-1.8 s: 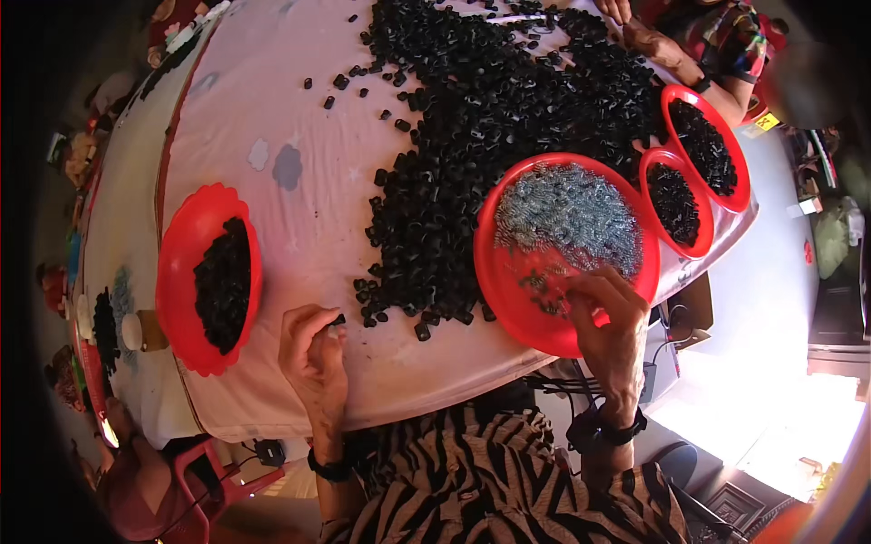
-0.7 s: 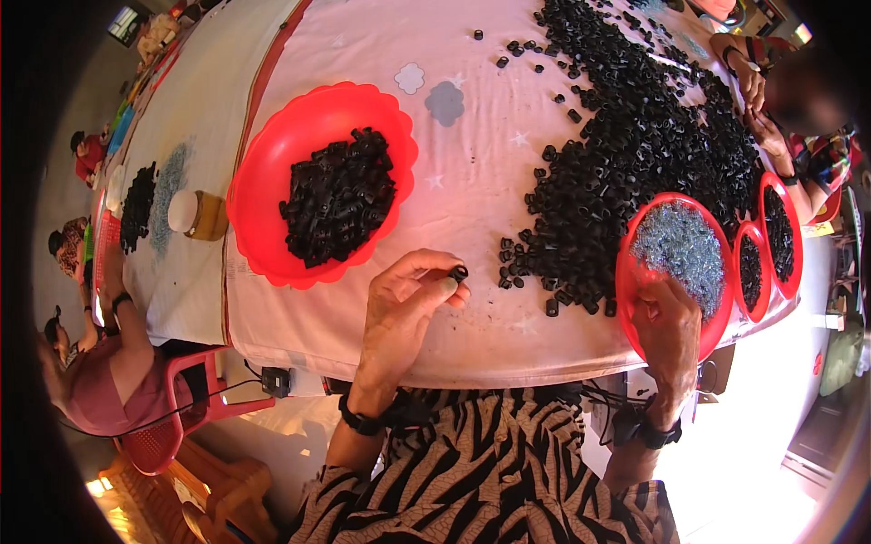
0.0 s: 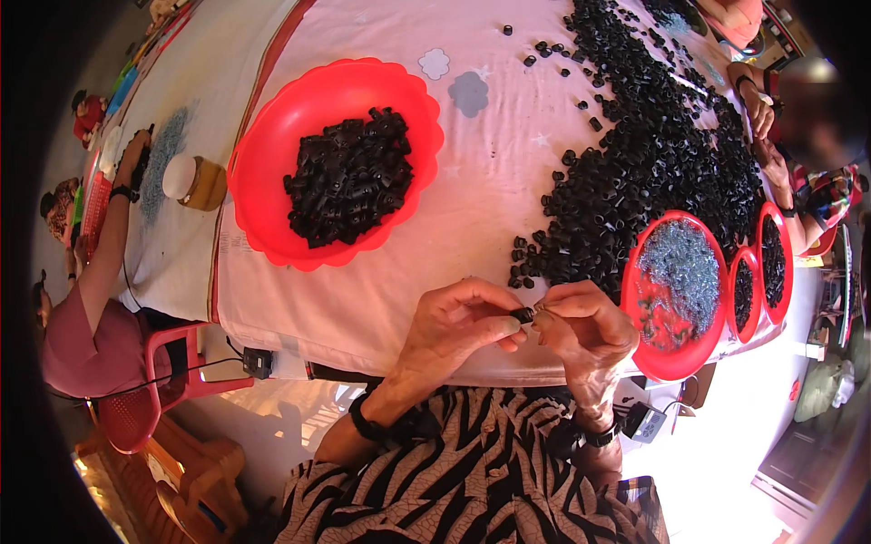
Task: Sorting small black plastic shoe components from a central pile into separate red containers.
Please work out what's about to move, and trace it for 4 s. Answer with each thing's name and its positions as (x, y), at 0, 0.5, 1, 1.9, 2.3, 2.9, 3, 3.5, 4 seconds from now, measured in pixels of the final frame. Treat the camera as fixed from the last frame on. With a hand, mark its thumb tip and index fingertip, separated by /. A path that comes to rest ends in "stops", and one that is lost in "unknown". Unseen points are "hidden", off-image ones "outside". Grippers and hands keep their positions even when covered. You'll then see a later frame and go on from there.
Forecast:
small black plastic cap: (523, 314) (516, 304) (475, 272) (496, 274) (520, 285) (523, 284) (523, 282) (517, 280) (515, 285)
left hand: (510, 324)/(515, 308) (508, 310)/(511, 296) (465, 283)/(475, 266) (485, 282)/(494, 266) (510, 295)/(516, 277) (517, 295)/(522, 275) (516, 293)/(521, 273) (505, 290)/(512, 272) (503, 291)/(507, 281)
right hand: (541, 321)/(550, 310) (533, 316)/(537, 303) (533, 300)/(527, 280) (533, 296)/(532, 285) (537, 288)/(543, 279) (541, 285)/(547, 281) (538, 283)/(546, 276) (522, 293)/(532, 269) (512, 300)/(530, 270)

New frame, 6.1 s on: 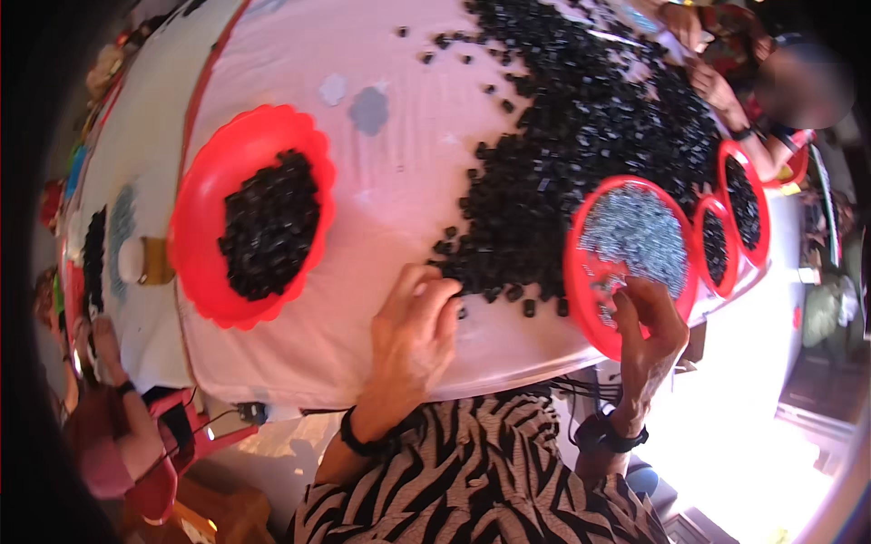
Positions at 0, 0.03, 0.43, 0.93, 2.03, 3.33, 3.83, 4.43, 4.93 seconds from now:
small black plastic cap: hidden hidden hidden hidden (413, 304) (468, 318) (455, 309) (404, 292) (424, 297)
left hand: (457, 301)/(465, 283) (453, 301)/(461, 287) (451, 298)/(462, 286) (452, 295)/(464, 282) (401, 316)/(403, 294) (455, 329)/(456, 308) (441, 321)/(444, 297) (395, 307)/(395, 286) (416, 311)/(417, 289)
right hand: (621, 304)/(625, 291) (630, 304)/(634, 291) (614, 300)/(616, 288) (604, 283)/(596, 270) (605, 265)/(606, 262) (493, 320)/(495, 309) (502, 306)/(503, 294) (472, 303)/(475, 295) (483, 299)/(487, 286)

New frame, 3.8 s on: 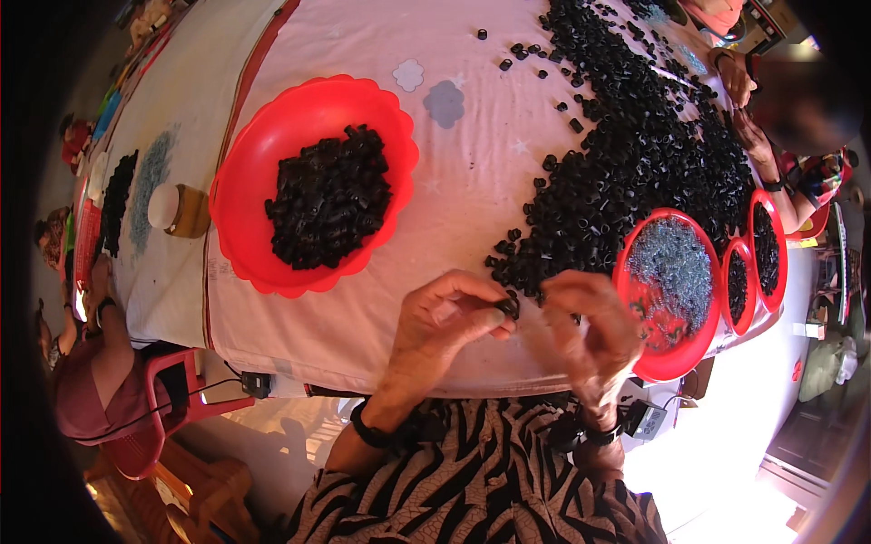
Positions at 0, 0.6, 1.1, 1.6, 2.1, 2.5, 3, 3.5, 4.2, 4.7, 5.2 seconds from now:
small black plastic cap: (508, 307) (461, 284) (478, 292) (491, 297) (502, 305) (513, 310) (514, 313) (517, 309) (510, 304) (507, 313) (514, 310)
left hand: (493, 317)/(498, 295) (449, 298)/(453, 277) (469, 304)/(473, 283) (481, 307)/(487, 285) (491, 315)/(498, 296) (502, 322)/(506, 304) (505, 326)/(508, 304) (512, 322)/(517, 301) (496, 310)/(504, 295) (495, 312)/(501, 305) (511, 321)/(512, 302)
right hand: (555, 310)/(559, 298) (519, 304)/(523, 297) (530, 301)/(538, 290) (526, 317)/(520, 293) (544, 318)/(539, 291) (531, 318)/(542, 303) (530, 319)/(538, 306) (529, 315)/(537, 299) (503, 324)/(519, 289) (502, 320)/(521, 297) (511, 326)/(525, 302)

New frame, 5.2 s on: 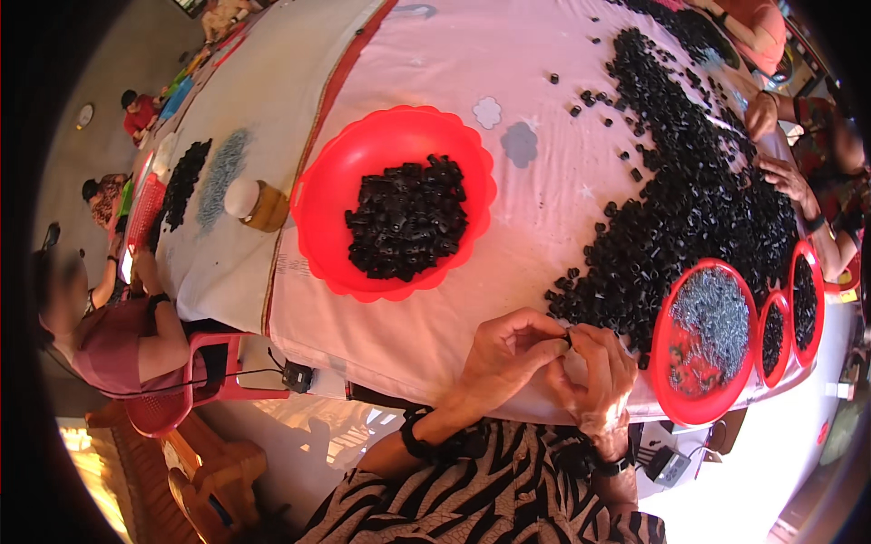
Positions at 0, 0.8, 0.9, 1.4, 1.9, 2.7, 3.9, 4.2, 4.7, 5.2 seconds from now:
small black plastic cap: hidden (561, 331) (552, 332) (552, 323) (560, 334) (555, 341) (530, 310) (523, 307) (533, 319) (554, 336)
left hand: (561, 349)/(564, 332) (552, 341)/(554, 325) (555, 343)/(555, 326) (543, 332)/(557, 313) (553, 341)/(560, 315) (544, 349)/(552, 323) (523, 323)/(528, 298) (514, 320)/(520, 297) (522, 328)/(530, 309) (545, 346)/(550, 328)
right hand: (560, 355)/(576, 333) (700, 356)/(706, 347) (719, 362)/(722, 354) (677, 390)/(681, 375) (689, 377)/(695, 366) (577, 347)/(585, 335) (622, 343)/(626, 331) (566, 338)/(570, 327) (566, 337)/(573, 326) (576, 349)/(583, 326)

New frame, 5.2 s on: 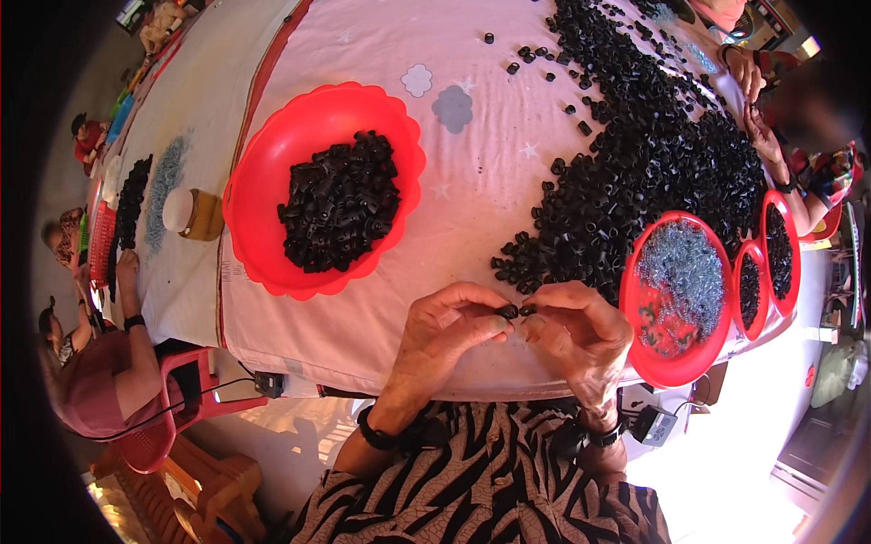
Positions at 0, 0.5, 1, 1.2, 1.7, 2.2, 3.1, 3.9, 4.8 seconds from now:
right hand: (533, 324)/(536, 299) (537, 324)/(544, 312) (535, 315)/(542, 305) (531, 315)/(539, 302) (520, 318)/(531, 298) (508, 320)/(523, 293) (507, 320)/(519, 290) (515, 328)/(527, 301) (518, 330)/(537, 303)

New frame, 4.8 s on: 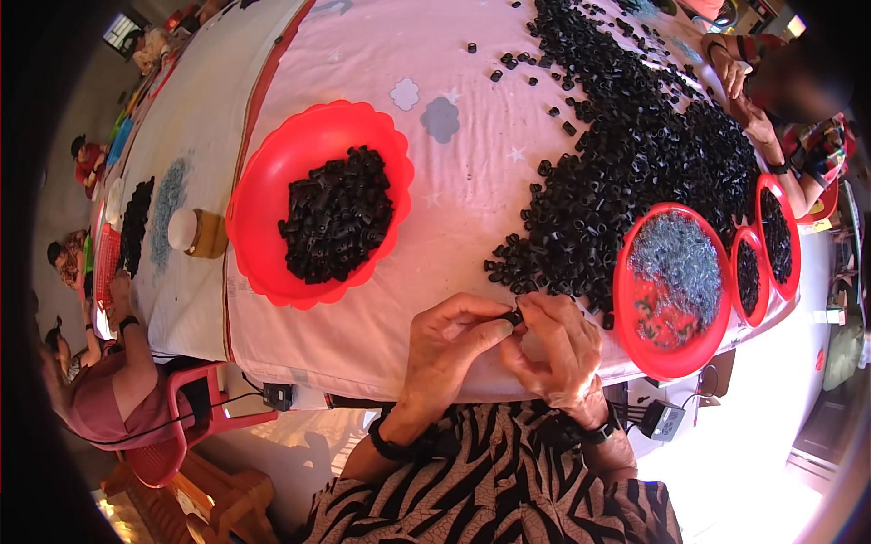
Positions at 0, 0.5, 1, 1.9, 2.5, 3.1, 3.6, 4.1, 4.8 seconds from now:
right hand: (513, 328)/(528, 300) (505, 326)/(512, 294) (529, 320)/(519, 304) (528, 324)/(524, 311) (532, 325)/(527, 310) (526, 325)/(530, 311) (521, 319)/(531, 307) stops

